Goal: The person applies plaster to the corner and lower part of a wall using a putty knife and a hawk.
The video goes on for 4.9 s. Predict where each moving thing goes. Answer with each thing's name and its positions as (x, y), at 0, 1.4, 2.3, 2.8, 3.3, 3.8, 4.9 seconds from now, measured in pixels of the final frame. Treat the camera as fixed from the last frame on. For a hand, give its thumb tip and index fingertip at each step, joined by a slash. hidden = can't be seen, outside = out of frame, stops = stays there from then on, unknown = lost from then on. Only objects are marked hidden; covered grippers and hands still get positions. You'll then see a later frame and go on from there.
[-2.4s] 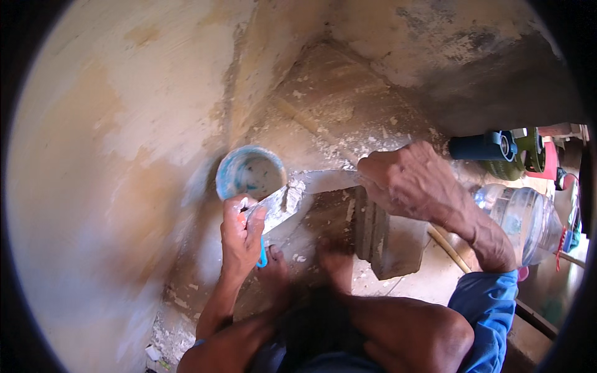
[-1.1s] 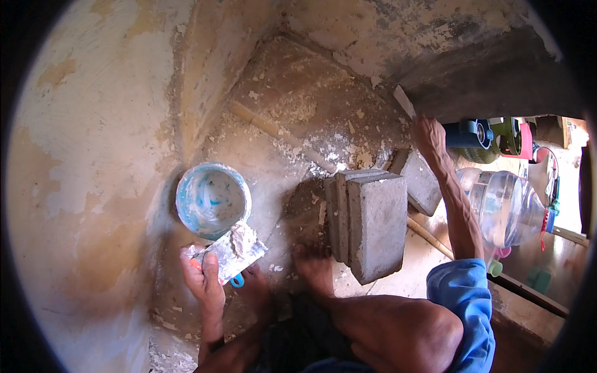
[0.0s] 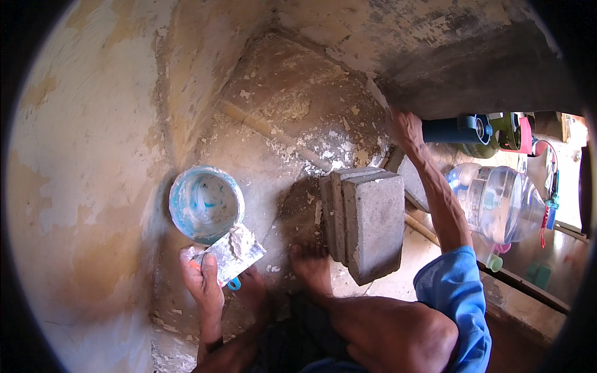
wide metal scraper with orange grip (hawk): (231, 254) (231, 254) (221, 292) (238, 294) (244, 291) (244, 278) (242, 270)
narrow putty knife: (381, 98) (381, 92) (370, 65) (394, 70) (414, 74) (290, 260) (398, 125)
left hand: (206, 259)/(197, 243) (205, 257)/(201, 252) (198, 299)/(189, 293) (217, 302)/(206, 291) (221, 296)/(208, 288) (222, 279)/(220, 274) (217, 279)/(209, 270)
right hand: (389, 114)/(392, 105) (397, 106)/(400, 101) (390, 62)/(386, 61) (417, 75)/(415, 75) (440, 77)/(425, 65) (342, 266)/(318, 264) (433, 143)/(425, 123)

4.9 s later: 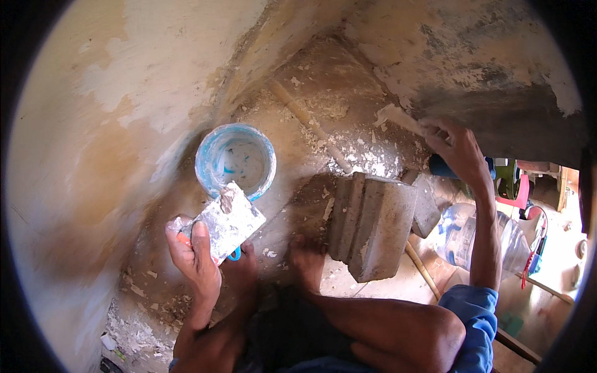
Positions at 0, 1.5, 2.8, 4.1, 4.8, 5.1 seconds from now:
wide metal scraper with orange grip (hawk): (227, 223) (222, 225) (213, 220) (213, 221) (194, 240) (191, 245)
narrow putty knife: (405, 120) (407, 105) (352, 76) (388, 94) (374, 86) (373, 93)
left hand: (196, 227)/(188, 216) (192, 223)/(189, 216) (183, 216)/(181, 212) (184, 215)/(180, 211) (167, 241)/(163, 236) (162, 246)/(158, 240)
right hand: (431, 139)/(427, 124) (413, 122)/(414, 121) (355, 77)/(352, 87) (403, 104)/(404, 96) (387, 87)/(373, 75) (400, 97)/(394, 93)

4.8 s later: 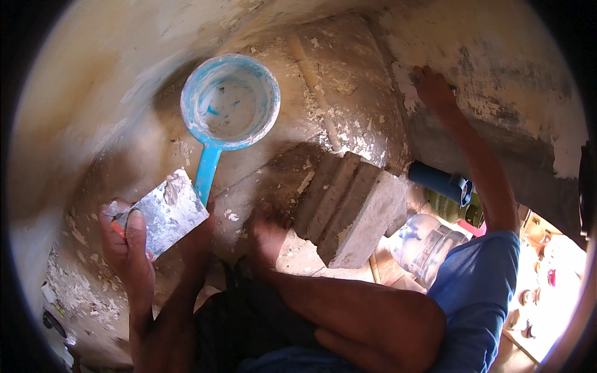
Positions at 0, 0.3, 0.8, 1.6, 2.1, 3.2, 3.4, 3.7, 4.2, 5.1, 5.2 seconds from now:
wide metal scraper with orange grip (hawk): (167, 214) (162, 221) (148, 230) (147, 234) (145, 233) (156, 233) (155, 232) (160, 236) stops
narrow putty knife: (409, 79) (404, 85) (394, 109) (377, 76) (394, 113) (393, 118) (392, 123) (400, 97) (412, 120) (396, 108) (377, 82)
left hand: (129, 214)/(124, 202) (123, 221)/(118, 209) (111, 233)/(105, 222) (111, 234)/(102, 219) (109, 232)/(97, 212) (120, 229)/(109, 205) (121, 228)/(110, 208) (126, 231)/(116, 216) (125, 232)/(116, 219) (127, 227)/(117, 213) (128, 230)/(116, 212)
right hand: (421, 86)/(413, 68) (431, 101)/(426, 95) (403, 126)/(408, 115) (377, 93)/(381, 90) (391, 131)/(397, 125) (391, 138)/(394, 134) (391, 144)/(394, 141) (411, 109)/(410, 106) (415, 138)/(415, 137) (398, 126)/(400, 124) (384, 103)/(386, 99)

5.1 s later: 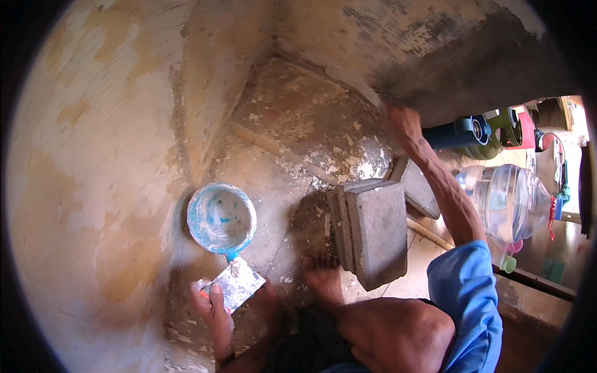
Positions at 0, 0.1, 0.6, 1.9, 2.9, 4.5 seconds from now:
narrow putty knife: (371, 96) (341, 90) (372, 88) (355, 84) (377, 97) (379, 102)
right hand: (385, 110)/(386, 105) (359, 101)/(359, 96) (391, 100)/(392, 98) (370, 99)/(371, 96) (388, 114)/(390, 108) (397, 113)/(398, 110)

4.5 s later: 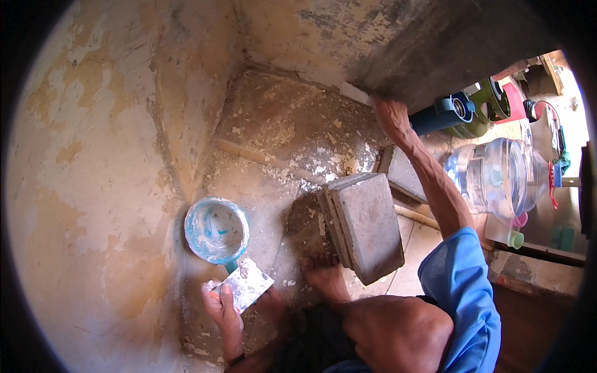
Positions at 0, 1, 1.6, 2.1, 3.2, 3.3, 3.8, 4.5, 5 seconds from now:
wide metal scraper with orange grip (hawk): (245, 285) (243, 269) (251, 266) (243, 271) (240, 277) stops
narrow putty knife: (359, 95) (379, 106) (288, 230) (289, 88) (264, 66) (263, 71) (259, 67) (260, 67) (278, 77)
left hand: (222, 286)/(220, 285) (217, 274)/(214, 267) (242, 274)/(230, 266) (227, 279)/(219, 273) (222, 284)/(214, 278) (223, 284)/(215, 277) (222, 287)/(216, 282) stops
right hand: (378, 103)/(379, 100) (397, 119)/(396, 116) (317, 217)/(326, 209) (319, 108)/(316, 96) (281, 83)/(280, 76) (276, 83)/(274, 76) (268, 80)/(271, 72) (272, 82)/(274, 76) (295, 87)/(297, 79)

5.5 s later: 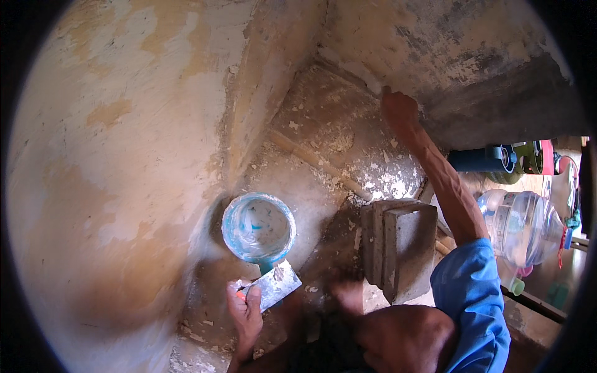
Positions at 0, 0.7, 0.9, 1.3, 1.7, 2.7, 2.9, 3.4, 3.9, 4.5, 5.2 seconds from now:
wide metal scraper with orange grip (hawk): (274, 285) (283, 283) (285, 284) (286, 284) (277, 270) (274, 276) (275, 278) (282, 276) (287, 277) (282, 280) (297, 251)
narrow putty knife: (374, 85) (393, 89) (407, 98) (387, 99) (335, 245) (416, 102) (413, 112) (401, 95) (408, 77) (391, 86) (468, 130)
left hand: (253, 289)/(246, 282) (262, 285)/(255, 280) (264, 286)/(257, 280) (259, 284)/(254, 279) (260, 267)/(249, 261) (257, 278)/(248, 272) (261, 280)/(252, 273) (265, 279)/(256, 272) (268, 279)/(260, 272) (262, 280)/(255, 275) (271, 260)/(267, 237)
right hand: (386, 101)/(388, 99) (407, 100)/(410, 97) (423, 107)/(426, 105) (406, 119)/(407, 116) (371, 232)/(383, 227) (430, 110)/(431, 108) (427, 125)/(429, 120) (414, 112)/(416, 110) (419, 88)/(424, 87) (405, 97)/(408, 95) (471, 152)/(468, 154)

